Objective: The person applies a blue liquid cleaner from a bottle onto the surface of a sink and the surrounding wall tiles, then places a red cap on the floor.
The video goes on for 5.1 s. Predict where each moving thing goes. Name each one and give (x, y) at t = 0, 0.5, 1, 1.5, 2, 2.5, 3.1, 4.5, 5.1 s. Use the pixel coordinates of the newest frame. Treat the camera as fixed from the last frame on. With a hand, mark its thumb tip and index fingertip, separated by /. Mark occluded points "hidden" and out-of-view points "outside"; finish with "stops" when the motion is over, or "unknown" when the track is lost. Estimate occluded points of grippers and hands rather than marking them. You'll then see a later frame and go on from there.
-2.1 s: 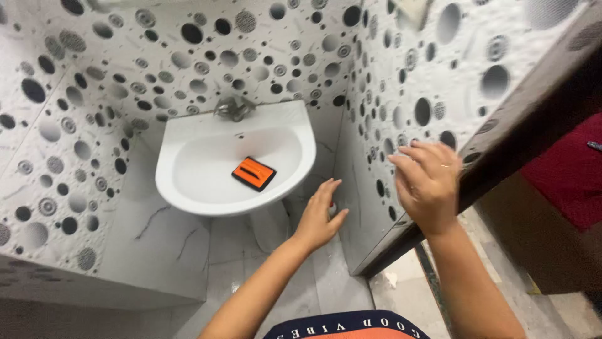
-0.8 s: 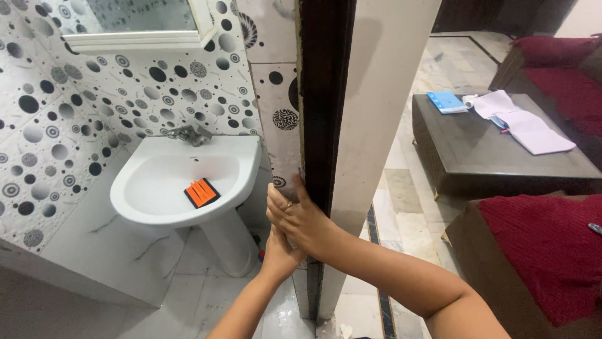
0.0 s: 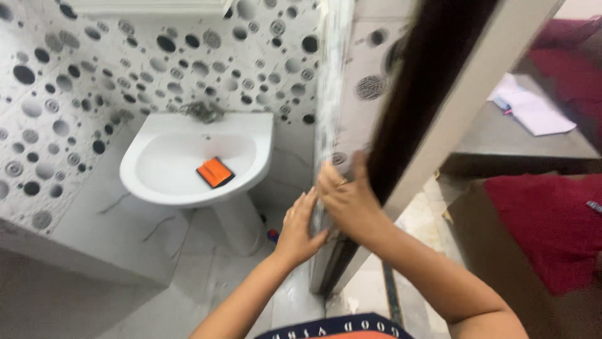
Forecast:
orange and black scrubber: (215, 172) (215, 172) (215, 172) (215, 172) (215, 172) (215, 172) (215, 172) (234, 167) (155, 138)
blue cleaner bottle: (273, 236) (273, 236) (273, 236) hidden hidden hidden (255, 233) (258, 155) (231, 140)
red bottle cap: (272, 233) (272, 233) (272, 233) hidden hidden hidden (257, 223) (275, 116) (229, 107)
left hand: (325, 232)/(314, 191) (205, 223)/(191, 194) (220, 184)/(205, 167) (213, 170)/(208, 157) (209, 179)/(209, 178) (205, 182)/(202, 176) (229, 210)/(218, 187) (238, 172)/(241, 173) (167, 140)/(172, 137)
right hand: (329, 206)/(322, 190) (319, 186)/(314, 181) (305, 239)/(300, 227) (288, 253)/(291, 244) (279, 251)/(284, 243) (279, 255)/(285, 247) (265, 250)/(275, 231) (267, 178)/(282, 170) (237, 161)/(252, 152)

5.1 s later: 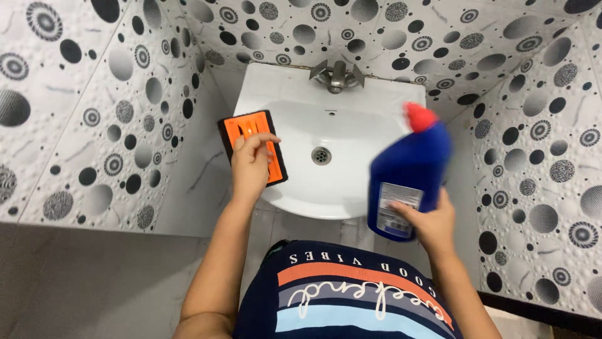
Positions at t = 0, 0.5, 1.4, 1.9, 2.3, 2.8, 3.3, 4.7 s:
orange and black scrubber: (253, 149) (294, 118) (332, 148) (350, 149) (347, 147) (344, 155) (238, 186) (185, 170)
blue cleaner bottle: (407, 181) (355, 189) (378, 189) (391, 185) (390, 190) (389, 193) (389, 167) (378, 20)
red bottle cap: (420, 118) (392, 134) (343, 162) (360, 148) (357, 155) (357, 160) (252, 180) (209, 172)
left hand: (267, 146)/(274, 139) (334, 166)/(325, 151) (348, 141)/(339, 154) (357, 145)/(351, 148) (360, 138)/(351, 150) (359, 154)/(351, 152) (238, 167)/(240, 189) (203, 159)/(200, 171)
right hand: (394, 205)/(415, 185) (360, 214)/(370, 183) (383, 211)/(397, 186) (391, 210)/(408, 185) (392, 213)/(409, 188) (392, 217)/(406, 192) (396, 192)/(414, 166) (389, 31)/(389, 8)

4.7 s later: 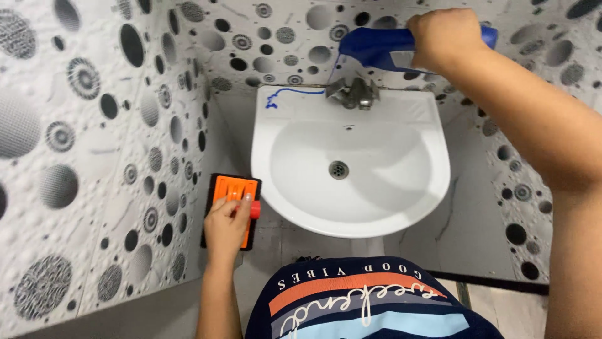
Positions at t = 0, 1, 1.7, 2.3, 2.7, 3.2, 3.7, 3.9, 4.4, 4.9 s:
orange and black scrubber: (231, 211) (240, 198) (225, 229) (257, 280) (246, 293) (226, 286) (221, 275) (220, 272) (213, 270) (211, 270)
blue cleaner bottle: (409, 49) (501, 109) (543, 166) (548, 245) (492, 265) (432, 267) (382, 248) (362, 236) (323, 161) (346, 95)
red bottle cap: (254, 209) (259, 197) (242, 224) (275, 272) (261, 282) (241, 276) (239, 266) (238, 264) (230, 261) (229, 261)
left hand: (249, 197)/(242, 208) (254, 186)/(244, 199) (235, 215)/(227, 230) (269, 264)/(260, 274) (255, 276)/(249, 287) (234, 269)/(231, 281) (230, 259)/(228, 271) (230, 257)/(227, 269) (223, 254)/(222, 265) (221, 254)/(221, 267)
right hand: (421, 59)/(419, 38) (508, 114)/(507, 100) (547, 170)/(541, 158) (545, 261)/(557, 240) (491, 278)/(502, 259) (437, 283)/(444, 264) (389, 262)/(396, 244) (362, 251)/(376, 233) (331, 170)/(335, 155) (357, 102)/(350, 84)

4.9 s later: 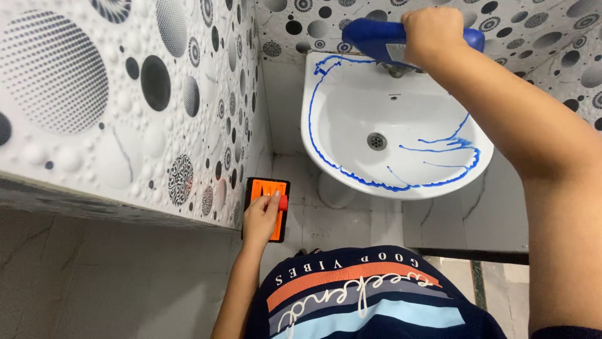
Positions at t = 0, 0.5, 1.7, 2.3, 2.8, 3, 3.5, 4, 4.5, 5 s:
orange and black scrubber: (266, 209) (273, 206) (296, 210) (284, 217) (284, 217) (281, 216) (279, 216) (278, 212) (287, 208) (286, 210)
blue cleaner bottle: (406, 43) (419, 120) (525, 175) (528, 152) (428, 102) (417, 78) (416, 72) (488, 103) (506, 113) (470, 117)
red bottle cap: (283, 202) (289, 200) (310, 203) (300, 208) (298, 209) (295, 209) (295, 208) (293, 203) (301, 200) (301, 202)
left hand: (277, 193)/(274, 209) (284, 192)/(279, 206) (308, 194)/(301, 206) (295, 200)/(292, 214) (293, 201)/(290, 214) (291, 200)/(288, 214) (289, 200)/(287, 213) (288, 195)/(287, 208) (298, 191)/(293, 207) (297, 193)/(292, 210)
right hand: (417, 50)/(411, 32) (426, 124)/(422, 107) (507, 186)/(527, 167) (516, 155)/(530, 146) (438, 104)/(430, 95) (422, 81)/(417, 72) (415, 73)/(408, 65) (487, 115)/(494, 96) (500, 117)/(525, 106) (470, 113)/(470, 116)

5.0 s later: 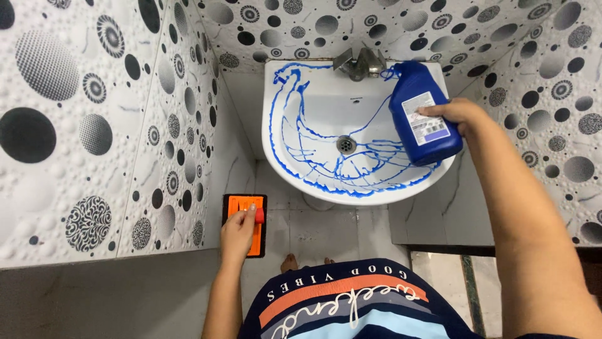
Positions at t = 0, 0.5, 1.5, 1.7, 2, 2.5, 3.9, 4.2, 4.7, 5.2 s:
orange and black scrubber: (244, 225) (240, 226) (223, 240) (228, 237) (241, 235) (237, 238) (254, 224) (254, 229) (260, 249) (255, 268)
blue cleaner bottle: (423, 115) (365, 128) (383, 149) (388, 150) (343, 146) (394, 136) (470, 164) (464, 145) (441, 178) (442, 159)
red bottle cap: (259, 216) (253, 217) (237, 230) (242, 228) (253, 225) (250, 226) (266, 215) (267, 221) (273, 237) (270, 251)
left hand: (253, 207)/(251, 224) (246, 209)/(248, 227) (229, 222)/(233, 236) (235, 219)/(236, 238) (246, 216)/(247, 236) (243, 219)/(247, 238) (261, 207)/(261, 228) (260, 211)/(257, 235) (267, 228)/(266, 248) (263, 246)/(262, 263)
right hand: (422, 112)/(424, 114) (367, 121)/(363, 126) (386, 142)/(379, 144) (397, 140)/(390, 141) (347, 138)/(341, 145) (403, 127)/(397, 131) (464, 170)/(478, 150) (461, 154)/(478, 140) (448, 193)/(458, 171) (441, 179)/(451, 165)

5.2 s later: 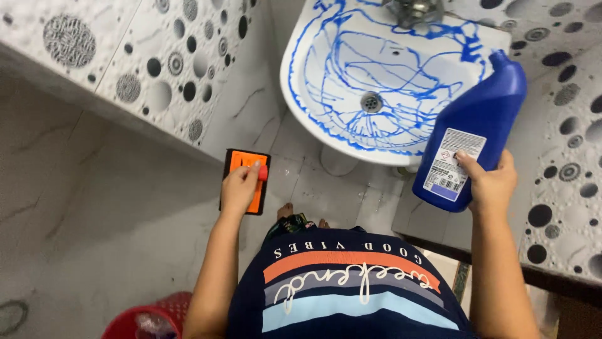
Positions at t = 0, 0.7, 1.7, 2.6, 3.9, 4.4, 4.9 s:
orange and black scrubber: (245, 181) (205, 206) (167, 223) (173, 240) (169, 250) (171, 248) (174, 248)
blue cleaner bottle: (469, 135) (428, 143) (347, 252) (348, 180) (309, 129) (310, 142) (343, 172)
red bottle cap: (263, 172) (227, 193) (192, 220) (196, 233) (194, 243) (195, 242) (199, 242)
left hand: (257, 164)/(253, 181) (221, 184)/(217, 203) (186, 214)/(181, 220) (189, 227)/(186, 233) (187, 237)/(184, 252) (189, 237)/(186, 251) (193, 237)/(190, 247)
right hand: (459, 155)/(476, 146) (419, 162)/(438, 147) (333, 270)/(356, 265) (348, 175)/(350, 170) (316, 127)/(313, 125) (316, 136)/(314, 134) (343, 169)/(350, 169)

